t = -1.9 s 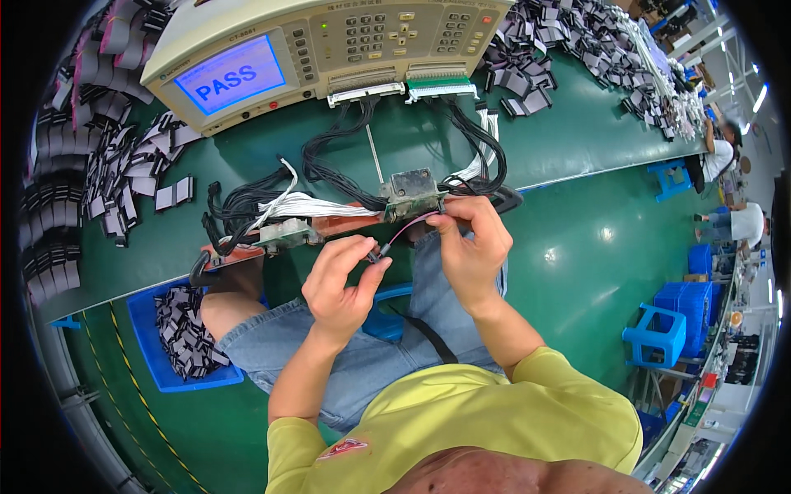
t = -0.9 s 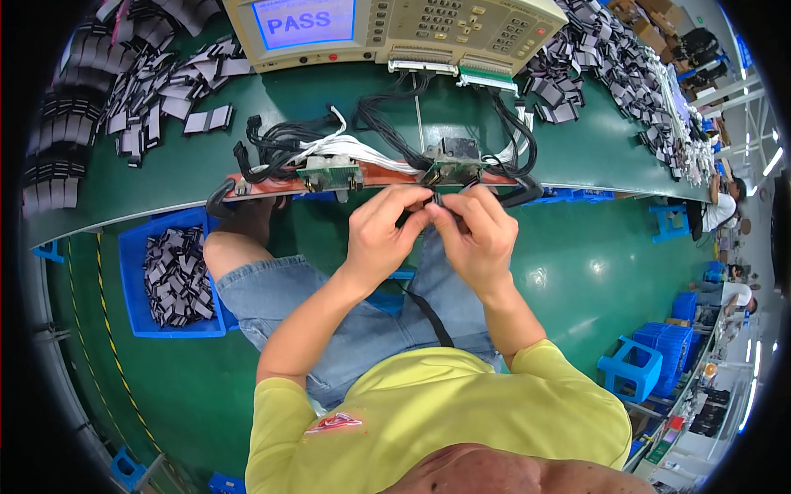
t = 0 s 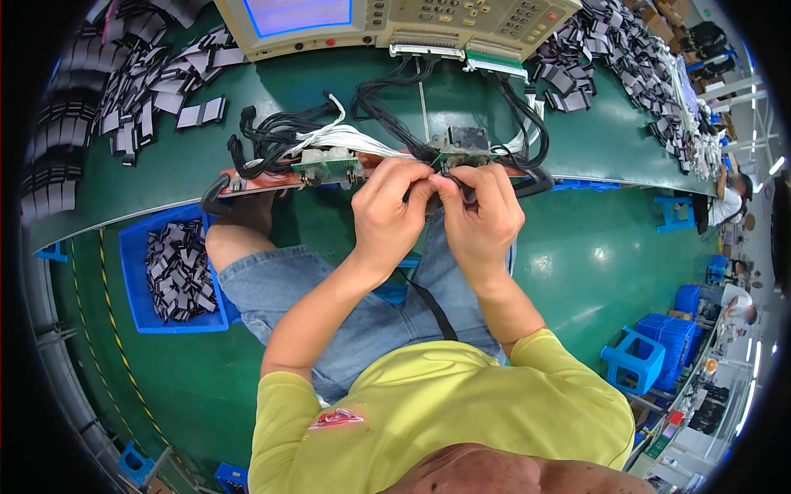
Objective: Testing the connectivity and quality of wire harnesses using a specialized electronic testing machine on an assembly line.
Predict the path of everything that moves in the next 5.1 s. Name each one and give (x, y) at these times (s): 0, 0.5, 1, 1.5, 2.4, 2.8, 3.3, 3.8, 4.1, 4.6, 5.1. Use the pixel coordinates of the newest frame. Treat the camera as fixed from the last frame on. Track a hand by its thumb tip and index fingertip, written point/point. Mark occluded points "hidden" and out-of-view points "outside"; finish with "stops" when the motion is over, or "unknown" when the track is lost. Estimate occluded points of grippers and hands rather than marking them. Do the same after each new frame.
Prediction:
short grey ribbon cable with black connectors: (439, 175) (439, 165) (447, 176) (447, 180) (437, 173) (512, 203) hidden hidden hidden hidden hidden
left hand: (431, 179)/(426, 172) (431, 173)/(426, 167) (444, 202)/(440, 189) (446, 205)/(444, 192) (418, 197)/(409, 205) (379, 187)/(377, 199) (395, 198)/(386, 198) (354, 217)/(353, 211) (364, 227)/(365, 224) (344, 201)/(345, 190) (221, 248)/(212, 237)
right hand: (438, 175)/(455, 175) (438, 169)/(458, 170) (451, 185)/(465, 180) (449, 195)/(457, 184) (431, 184)/(452, 188) (512, 211)/(529, 222) (553, 77)/(586, 64) (550, 92)/(576, 89) (553, 94)/(578, 94) (557, 97)/(578, 99) (576, 113)/(586, 106)

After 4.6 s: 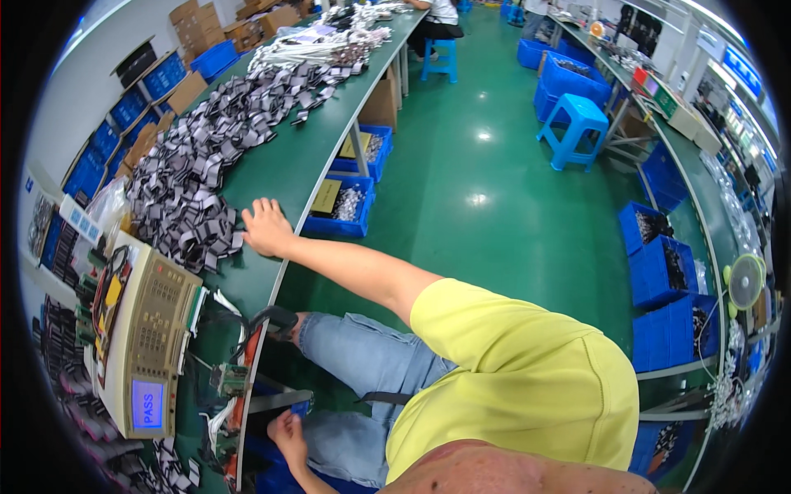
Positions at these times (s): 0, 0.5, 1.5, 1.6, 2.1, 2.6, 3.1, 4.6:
short grey ribbon cable with black connectors: (194, 471) (194, 471) (244, 490) (279, 462) (298, 412) (251, 393) stops
left hand: (296, 422)/(290, 417) outside outside (283, 469)/(277, 477) (301, 428)/(288, 424) (254, 411)/(240, 413) (256, 414)/(240, 414) (255, 400)/(244, 400)
right hand: (238, 242)/(243, 219) (253, 228)/(249, 214) (261, 240)/(257, 229) (278, 313)/(264, 297) (301, 403)/(290, 397) (257, 378)/(247, 367) (253, 379)/(250, 369) (246, 398)/(247, 392)

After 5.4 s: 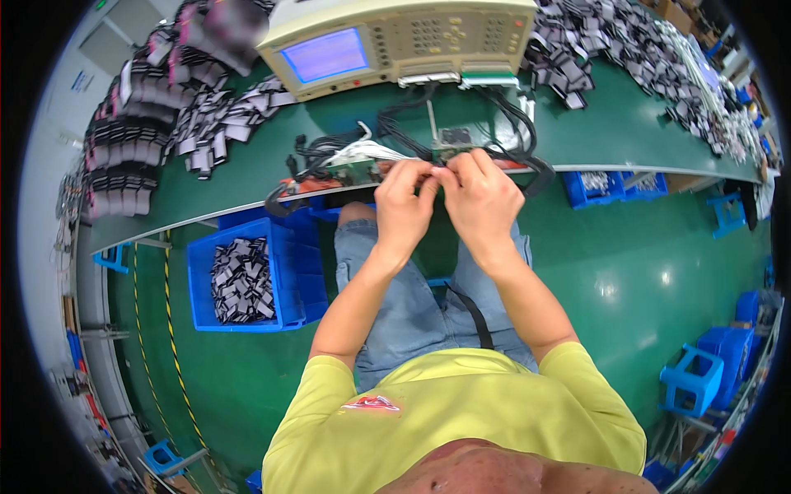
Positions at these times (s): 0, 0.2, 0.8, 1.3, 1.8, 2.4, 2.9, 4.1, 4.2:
short grey ribbon cable with black connectors: (439, 169) (448, 174) (452, 175) (446, 172) (423, 222) hidden hidden hidden hidden
left hand: (436, 178)/(432, 169) (396, 179)/(390, 171) (284, 107)/(280, 92) (270, 103)/(267, 100) (269, 104)/(264, 102) (269, 105)/(265, 103) (260, 102)/(257, 101) (265, 110)/(260, 109) (264, 112)/(259, 110)
right hand: (441, 168)/(455, 172) (445, 178)/(461, 174) (447, 184)/(457, 177) (440, 191)/(457, 187) (434, 224)/(451, 229) (584, 78)/(602, 53) (576, 113)/(589, 102) (558, 108)/(574, 93) (558, 109)/(574, 94)

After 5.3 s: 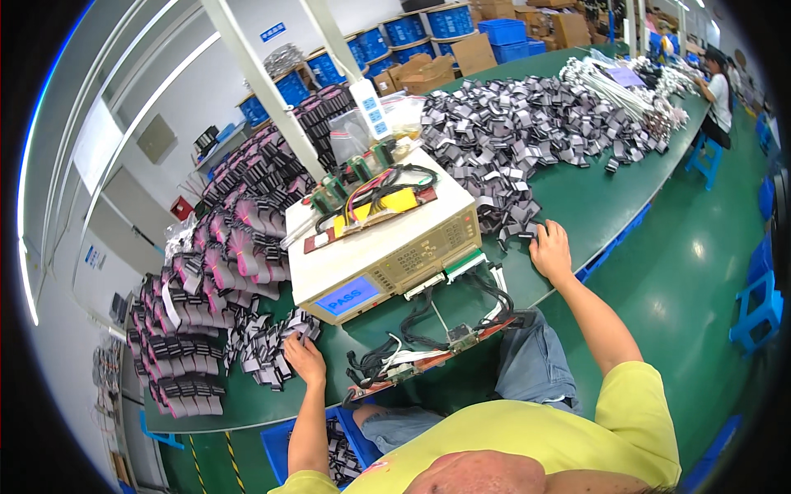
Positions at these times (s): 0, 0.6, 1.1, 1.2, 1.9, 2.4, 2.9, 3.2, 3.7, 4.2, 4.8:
short grey ribbon cable with black connectors: hidden hidden hidden hidden hidden hidden (292, 327) (312, 395) (472, 396) (479, 375) (461, 354)
left hand: (306, 341)/(296, 334) (306, 342)/(293, 332) (306, 345)/(292, 333) (304, 346)/(290, 334) (300, 343)/(287, 330) (296, 332)/(286, 324) (295, 332)/(289, 325) (315, 405)/(313, 405) (461, 401)/(457, 393) (467, 385)/(457, 382) (451, 367)/(439, 359)
right hand: (535, 242)/(540, 227) (533, 242)/(538, 229) (534, 245)/(539, 231) (531, 244)/(536, 232) (529, 246)/(535, 235) (523, 240)/(528, 231) (531, 238)/(535, 229) (543, 240)/(546, 223) (488, 402)/(482, 390) (494, 373)/(500, 363) (479, 347)/(483, 337)

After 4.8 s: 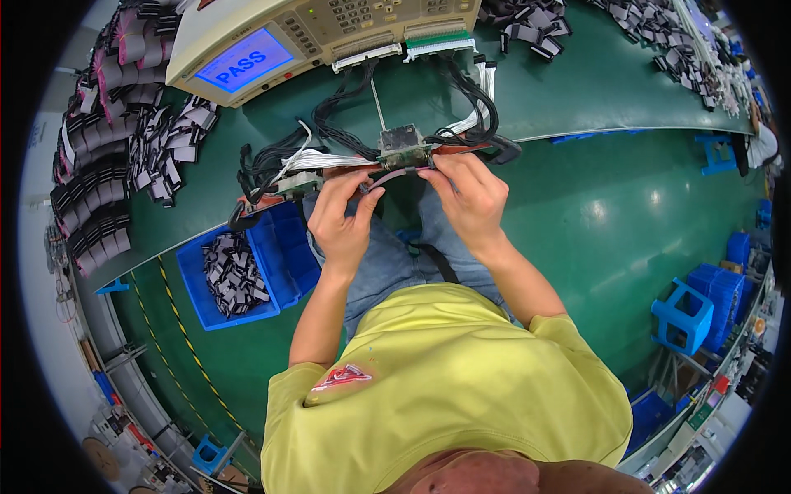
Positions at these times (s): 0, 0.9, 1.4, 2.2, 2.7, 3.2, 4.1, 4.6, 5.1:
short grey ribbon cable with black connectors: (398, 173) (408, 178) (404, 179) (403, 174) (402, 175) (404, 172) (419, 174) (418, 171) (409, 168)
left hand: (380, 188)/(365, 173) (392, 206)/(383, 193) (402, 187)/(388, 178) (400, 179)/(389, 174) (398, 182)/(389, 178) (398, 176)/(390, 176) (261, 224)/(258, 229) (194, 170)/(183, 173) (188, 178)/(185, 173)
right hand: (427, 171)/(438, 158) (424, 177)/(442, 163) (399, 189)/(407, 180) (406, 175)/(410, 170) (402, 180)/(406, 175) (402, 175)/(413, 172) (412, 185)/(418, 166) (415, 186)/(422, 169) (407, 181)/(428, 177)

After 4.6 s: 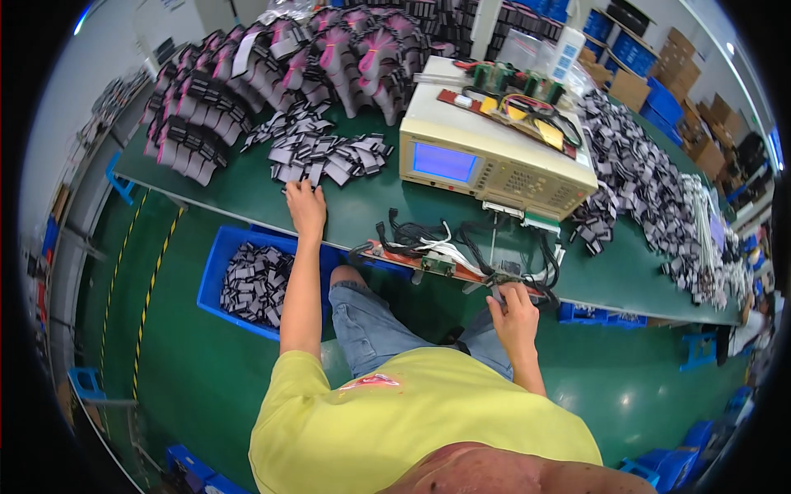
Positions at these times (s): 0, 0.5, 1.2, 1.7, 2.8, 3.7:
short grey ribbon cable with black connectors: (497, 293) (490, 288) (573, 292) hidden hidden hidden
short grey ribbon cable with black connectors: (300, 185) (297, 184) (295, 177) (321, 226) (489, 292) (486, 287)
left hand: (318, 188)/(308, 182) (308, 189)/(308, 182) (301, 186)/(300, 181) (313, 241)/(313, 236) (471, 297)/(473, 284) (468, 296)/(469, 283)
right hand: (490, 301)/(500, 292) (484, 297)/(497, 300) (569, 293)/(573, 308) (529, 281)/(538, 265) (504, 298)/(515, 292) (505, 293)/(514, 290)

